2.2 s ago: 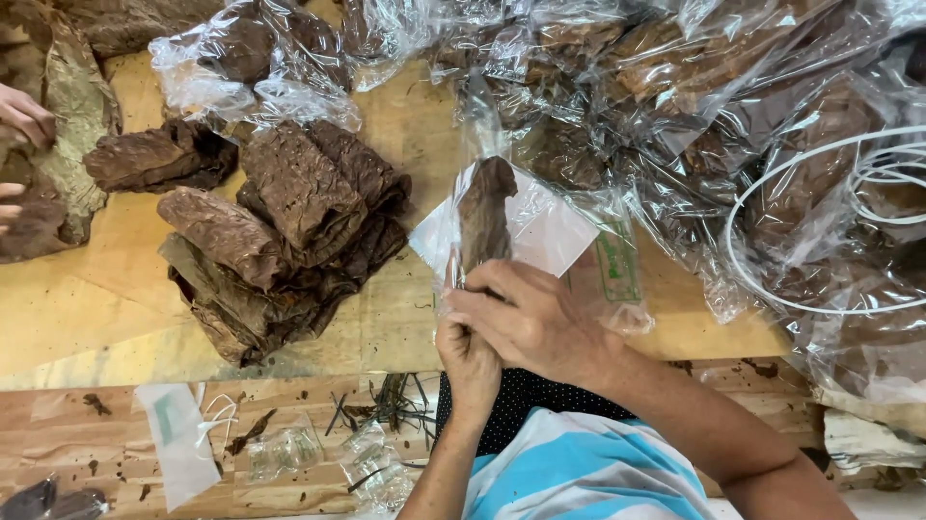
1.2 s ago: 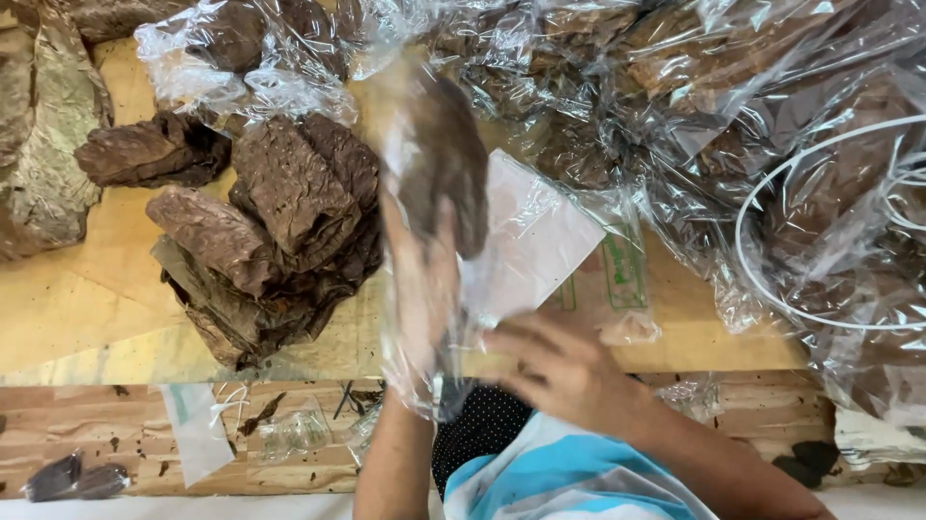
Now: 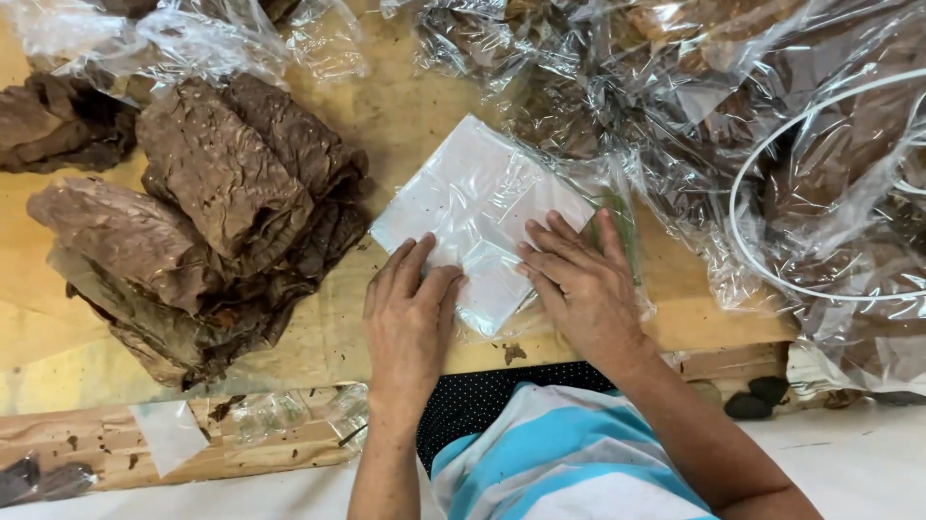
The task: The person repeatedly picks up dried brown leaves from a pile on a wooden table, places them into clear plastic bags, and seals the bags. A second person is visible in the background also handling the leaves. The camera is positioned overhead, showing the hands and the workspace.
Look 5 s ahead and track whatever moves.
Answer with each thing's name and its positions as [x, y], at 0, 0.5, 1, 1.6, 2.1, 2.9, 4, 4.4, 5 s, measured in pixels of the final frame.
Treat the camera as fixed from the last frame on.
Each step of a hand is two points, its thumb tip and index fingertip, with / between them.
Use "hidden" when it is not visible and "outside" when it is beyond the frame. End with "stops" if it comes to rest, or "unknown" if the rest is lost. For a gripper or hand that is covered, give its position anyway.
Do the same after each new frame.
clear plastic bag: [485, 224] [478, 232] [502, 249] [508, 251] [492, 248] [505, 245] [552, 155] [590, 80] [552, 179]
left hand: [461, 280]/[458, 272] [469, 241]/[459, 240] [489, 227]/[461, 176] [425, 229]/[434, 215] [528, 273]/[509, 220] [490, 236]/[488, 202] [569, 281]/[572, 204] [377, 173]/[367, 126] [444, 133]/[414, 79]
right hand: [518, 269]/[515, 249] [521, 275]/[539, 217] [561, 203]/[554, 185] [576, 187]/[575, 180] [550, 192]/[555, 170] [561, 179]/[577, 155] unknown

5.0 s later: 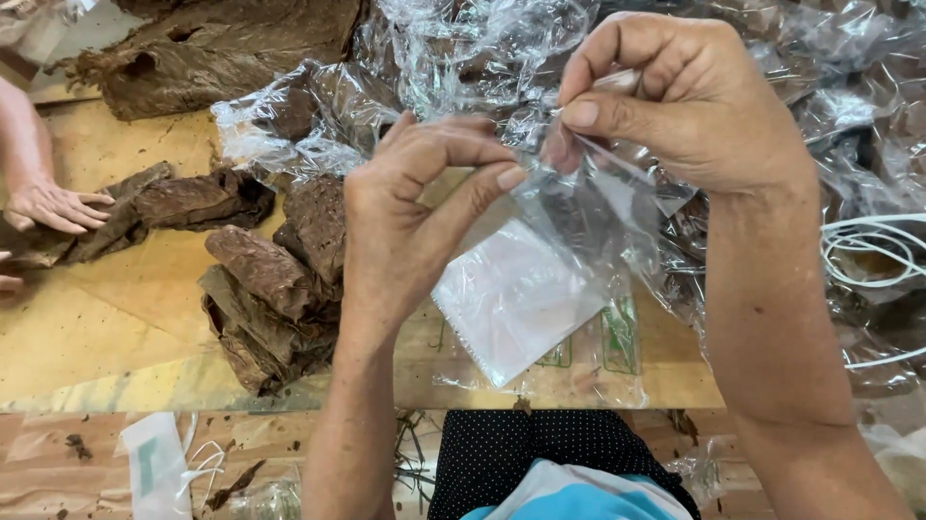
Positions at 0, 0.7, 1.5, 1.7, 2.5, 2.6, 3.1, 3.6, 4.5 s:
clear plastic bag: [564, 217] [479, 210] [501, 245] [476, 247] [476, 267] [478, 273] [522, 269] [527, 263] [550, 251]
left hand: [514, 175]/[502, 155] [426, 143]/[423, 155] [450, 179]/[450, 162] [461, 143]/[465, 159] [537, 250]/[525, 244] [528, 253]/[521, 251] [465, 243]/[466, 246] [504, 248]/[498, 239] [486, 259]/[490, 249]
right hand: [562, 114]/[564, 101] [549, 129]/[534, 115] [507, 172]/[512, 164] [507, 180]/[529, 165] [554, 245]/[554, 243] [561, 244]/[558, 244] [577, 250]/[580, 258] [567, 250]/[544, 260] [589, 221]/[611, 214]

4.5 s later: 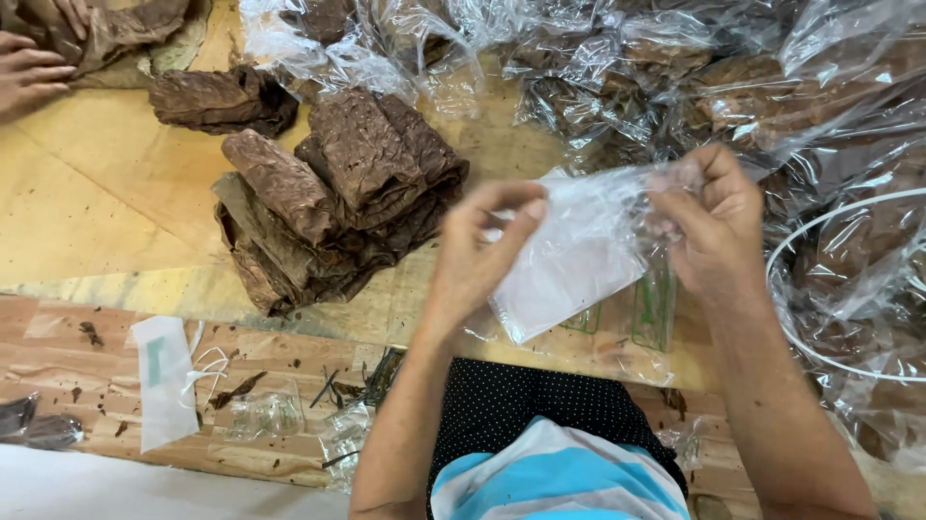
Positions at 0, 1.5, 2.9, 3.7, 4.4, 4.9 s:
wide wrinkled brown leaf bundle: [365, 152] [536, 233] [495, 239] [524, 230] [515, 210] [521, 213]
clear plastic bag: [600, 207] [555, 140] [517, 127] [513, 151] [504, 161] [526, 190]
left hand: [528, 204]/[533, 193] [525, 305]/[511, 249] [490, 248]/[465, 204] [524, 274]/[500, 222] [522, 234]/[490, 194] [487, 202]/[470, 172]
right hand: [651, 178]/[680, 174] [558, 144]/[555, 132] [557, 220]/[555, 215] [512, 226]/[502, 208] [541, 273]/[557, 225] [524, 314]/[522, 313]

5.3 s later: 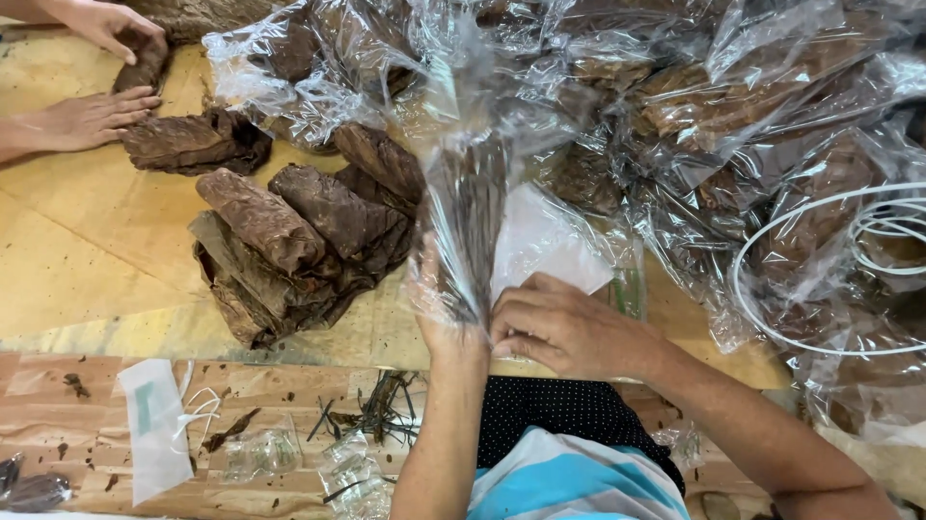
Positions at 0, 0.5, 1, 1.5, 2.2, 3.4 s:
wide wrinkled brown leaf bundle: [467, 228] [482, 228] [507, 238] [519, 211] [484, 195] hidden
clear plastic bag: [466, 195] [478, 207] [511, 227] [518, 232] [483, 239] hidden
left hand: [435, 237]/[434, 217] [473, 270]/[492, 229] [539, 292]/[537, 242] [554, 239]/[549, 193] [536, 189]/[501, 137] [450, 319]/[451, 300]
right hand: [495, 352]/[493, 341] [507, 295]/[508, 270] [545, 322]/[530, 315] [534, 340]/[521, 337] [536, 227]/[529, 208] [467, 110]/[472, 94]

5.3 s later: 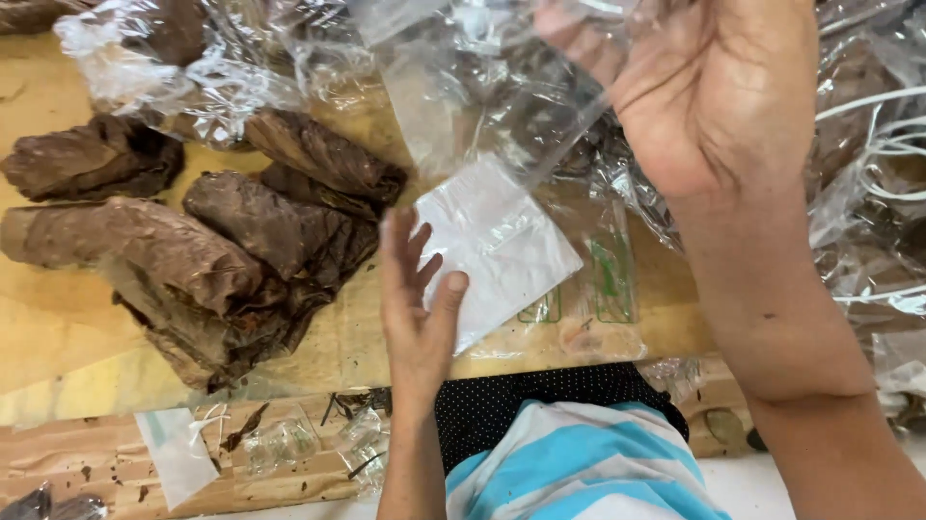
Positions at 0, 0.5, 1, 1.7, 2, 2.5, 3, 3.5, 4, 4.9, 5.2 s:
narrow dark brown leaf bundle: [324, 156] [324, 156] [324, 156] [324, 156] [324, 156] [324, 156] [324, 156] [324, 156] [325, 153] [317, 103] [363, 222]
clear plastic bag: [485, 94] [422, 74] [458, 232] [469, 244] [412, 294] [453, 235] [491, 225] [530, 245] [520, 193] [488, 185] [478, 169]
left hand: [452, 276]/[388, 211] [392, 241]/[404, 245] [374, 298]/[370, 314] [367, 222]/[310, 187] [537, 306]/[500, 268] [455, 276]/[450, 280] [562, 280]/[522, 223] [507, 292]/[514, 291] [351, 166]/[359, 146] [334, 147]/[306, 83] [380, 232]/[378, 163]
right hand: outside [578, 86]/[534, 117] [572, 131]/[536, 155] [555, 227]/[567, 217] [517, 287]/[526, 283] [580, 218]/[578, 222] [541, 229]/[543, 221] [577, 201]/[575, 199] [548, 224]/[533, 216] [521, 162]/[500, 152] [498, 125]/[486, 124]

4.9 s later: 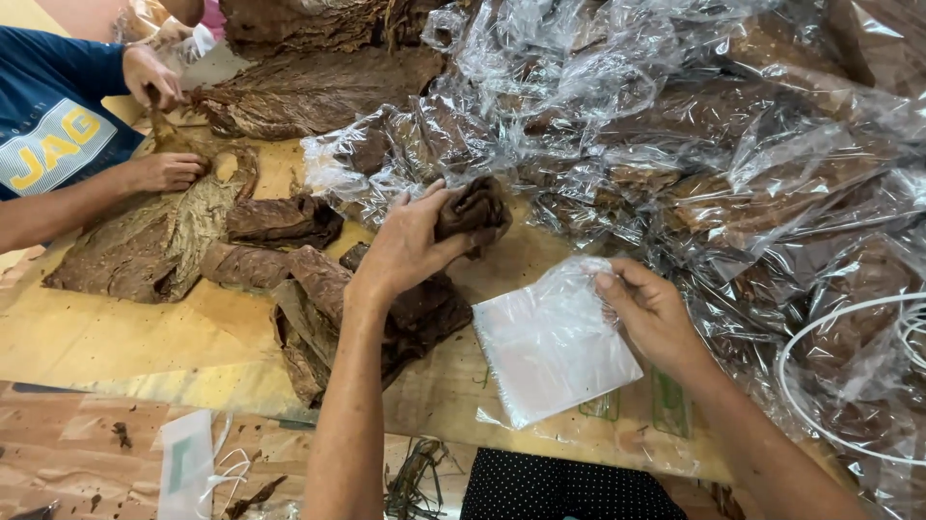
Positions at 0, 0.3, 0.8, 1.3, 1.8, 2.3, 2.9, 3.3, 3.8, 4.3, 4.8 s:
narrow dark brown leaf bundle: [469, 214] [489, 291] [554, 343] [525, 323] [535, 320] [574, 339] [531, 334] [525, 313] [514, 289] [485, 269] [356, 87]
clear plastic bag: [576, 289] [568, 278] [562, 267] [547, 249] [534, 261] [568, 280] [519, 302] [524, 290] [508, 315] [484, 312] [373, 123]
left hand: [469, 243]/[461, 201] [495, 303]/[504, 257] [571, 329]/[557, 314] [536, 286]/[536, 274] [527, 303]/[517, 278] [575, 369]/[552, 302] [525, 342]/[510, 335] [516, 360]/[499, 321] [546, 329]/[480, 283] [522, 304]/[448, 251] [403, 126]/[383, 160]
right hand: [602, 279]/[586, 270] [586, 251]/[576, 250] [570, 280]/[563, 271] [573, 313]/[559, 282] [562, 338]/[559, 307] [574, 318]/[568, 294] [574, 368]/[570, 343] [572, 369]/[572, 367] [550, 455]/[542, 455] [577, 500]/[566, 457] [614, 406]/[609, 353]

